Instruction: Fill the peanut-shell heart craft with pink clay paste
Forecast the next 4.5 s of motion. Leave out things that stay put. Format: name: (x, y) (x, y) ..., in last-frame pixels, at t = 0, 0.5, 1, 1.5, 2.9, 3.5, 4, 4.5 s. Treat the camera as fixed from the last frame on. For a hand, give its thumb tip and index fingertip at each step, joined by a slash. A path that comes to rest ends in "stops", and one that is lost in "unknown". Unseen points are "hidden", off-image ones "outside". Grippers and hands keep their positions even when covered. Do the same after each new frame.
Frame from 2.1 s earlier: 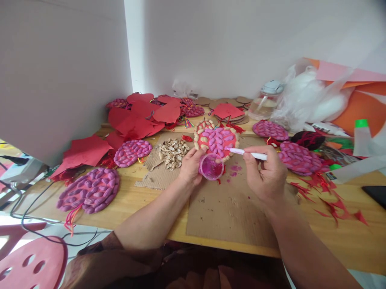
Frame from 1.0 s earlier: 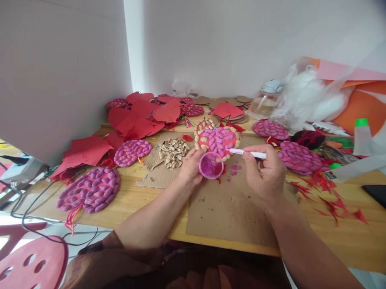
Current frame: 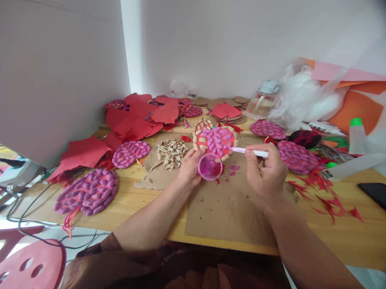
white pen-shaped applicator: (250, 152) (254, 150) (255, 149) (258, 147) (260, 148) (255, 151) (251, 151) (254, 148)
left hand: (209, 146)/(202, 150) (209, 147)/(203, 149) (209, 147)/(203, 149) (210, 147)/(205, 148) (216, 149)/(210, 146) (213, 148)/(205, 148) stops
right hand: (247, 150)/(247, 150) (251, 149)/(251, 150) (250, 147)/(253, 148) (254, 146)/(257, 146) (259, 144)/(261, 147) (254, 148)/(254, 150) (251, 150)/(251, 152) (256, 144)/(254, 146)

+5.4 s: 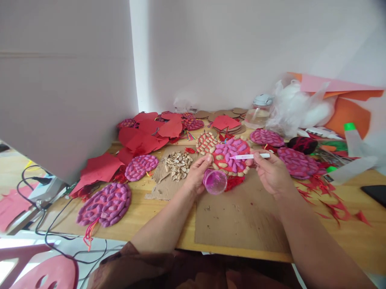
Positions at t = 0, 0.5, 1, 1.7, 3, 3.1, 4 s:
round red peanut-shell craft with pink center and tan rim: (233, 156) (232, 155) (214, 143) (221, 143) (217, 146) (216, 146) (228, 153)
small clear cup of pink paste: (215, 181) (217, 184) (212, 174) (214, 177) (215, 176) (216, 176) (221, 185)
white pen-shaped applicator: (250, 157) (258, 152) (233, 173) (221, 179) (235, 169) (243, 165) (238, 163)
left hand: (214, 158)/(211, 158) (220, 163)/(215, 167) (208, 155)/(203, 161) (213, 157)/(206, 162) (212, 157)/(204, 162) (212, 158)/(204, 162) (221, 162)/(213, 166)
right hand: (252, 153)/(252, 154) (258, 148)/(258, 151) (236, 172)/(231, 172) (219, 179)/(219, 177) (237, 165)/(236, 168) (246, 159)/(244, 163) (242, 162)/(240, 161)

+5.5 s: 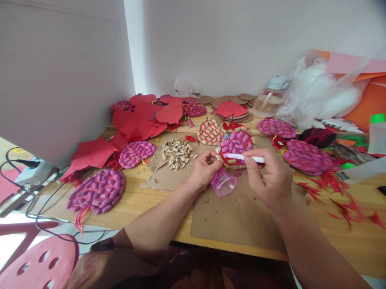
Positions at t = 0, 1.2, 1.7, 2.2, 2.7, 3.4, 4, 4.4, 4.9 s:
round red peanut-shell craft with pink center and tan rim: (236, 148) (240, 149) (242, 151) (244, 154) (245, 155) (246, 156) (246, 156) (246, 156) (241, 155)
white pen-shaped applicator: (244, 157) (257, 153) (255, 155) (250, 156) (252, 156) (256, 156) (255, 156) (252, 158) (249, 159)
left hand: (227, 160)/(217, 158) (229, 160)/(219, 158) (230, 161)/(220, 159) (232, 164)/(223, 161) (233, 165)/(225, 162) (234, 166)/(225, 162) (233, 166)/(225, 163) (233, 166)/(225, 162) (231, 162)/(223, 160)
right hand: (248, 156)/(246, 156) (256, 152)/(250, 152) (254, 154)/(249, 153) (247, 154)/(249, 154) (247, 153)/(252, 155) (252, 151)/(255, 156) (251, 151)/(255, 155) (247, 153)/(252, 157) (245, 157)/(247, 158)

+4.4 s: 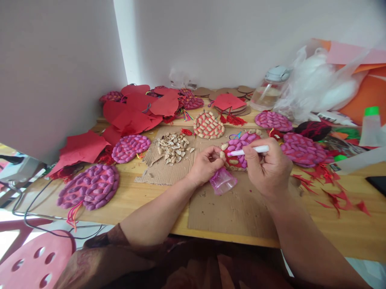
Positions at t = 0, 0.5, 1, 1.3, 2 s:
white pen-shaped applicator: (250, 151) (247, 152) (242, 152) (242, 153) (239, 155)
right hand: (245, 146)/(250, 150) (242, 150)/(245, 151) (239, 152)/(240, 151) (239, 152)/(240, 152) (236, 153)/(236, 154)

